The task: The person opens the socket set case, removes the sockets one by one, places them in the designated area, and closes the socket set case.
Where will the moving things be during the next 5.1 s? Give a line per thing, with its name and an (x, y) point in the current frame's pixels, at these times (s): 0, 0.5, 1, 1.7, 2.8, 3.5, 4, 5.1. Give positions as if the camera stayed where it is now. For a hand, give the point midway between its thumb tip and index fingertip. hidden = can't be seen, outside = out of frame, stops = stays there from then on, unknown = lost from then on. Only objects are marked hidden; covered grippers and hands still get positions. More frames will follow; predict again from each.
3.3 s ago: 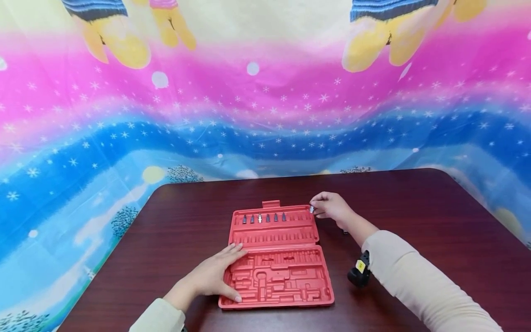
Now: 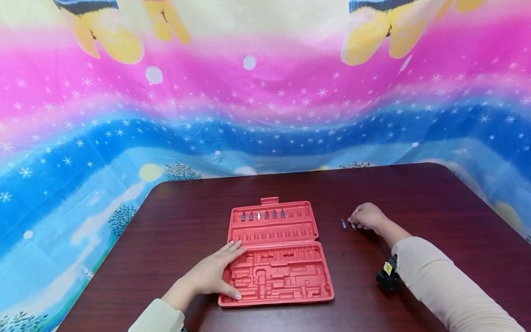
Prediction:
right hand: (353, 222) (353, 221) (353, 221) (352, 217) (318, 212) (298, 208) (288, 204) (283, 205)

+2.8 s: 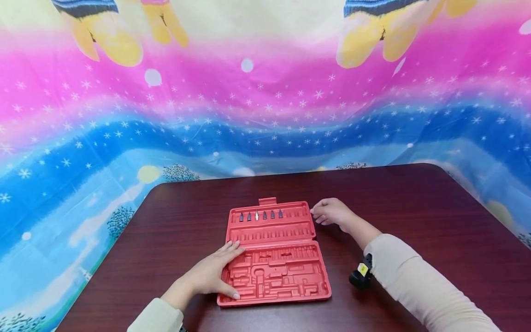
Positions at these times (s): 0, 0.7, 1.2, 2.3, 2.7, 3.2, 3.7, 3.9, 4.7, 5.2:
right hand: (315, 211) (295, 208) (286, 204) (280, 205) (283, 206) (280, 207) (281, 211) (281, 211) (281, 208) (287, 205)

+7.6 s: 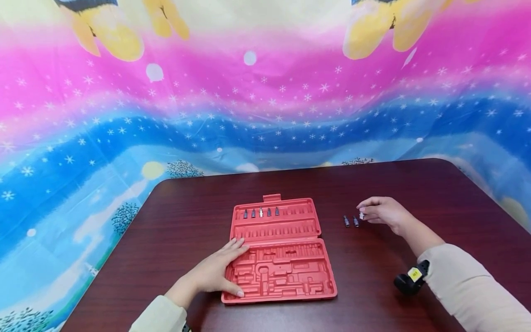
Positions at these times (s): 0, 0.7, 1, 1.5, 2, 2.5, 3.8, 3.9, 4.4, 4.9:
right hand: (363, 209) (369, 215) (367, 217) (367, 219) (367, 219) (366, 219) (367, 211) (364, 210) (341, 209) (318, 206)

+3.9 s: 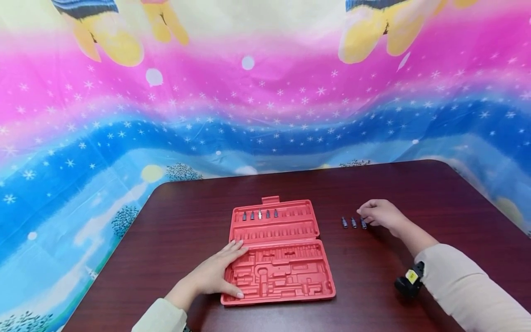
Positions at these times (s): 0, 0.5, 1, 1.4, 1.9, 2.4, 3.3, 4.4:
right hand: (361, 211) (339, 210) (317, 208) (302, 207) (284, 204) (274, 205) (275, 208) (276, 202)

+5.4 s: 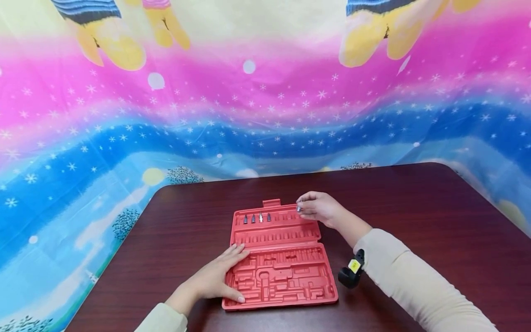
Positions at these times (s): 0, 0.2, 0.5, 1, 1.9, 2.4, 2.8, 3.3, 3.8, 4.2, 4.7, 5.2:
small metal bit socket: (299, 208) (307, 208) (321, 209) (342, 213) (375, 218) (375, 225) stops
right hand: (299, 203) (307, 204) (322, 205) (345, 208) (376, 212) (377, 221) (377, 224) (376, 225) (377, 224) (378, 222) (376, 218) (359, 217)

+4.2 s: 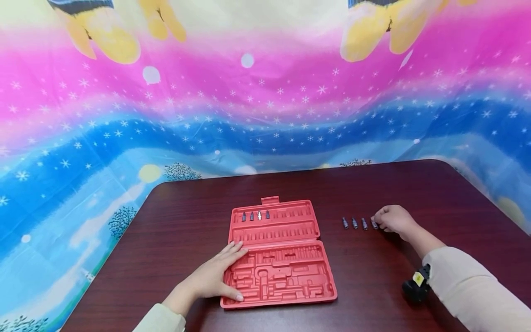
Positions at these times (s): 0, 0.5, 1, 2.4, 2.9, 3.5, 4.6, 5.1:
right hand: (377, 220) (376, 215) (358, 215) (283, 210) (271, 205) (267, 206) (269, 212) (267, 206)

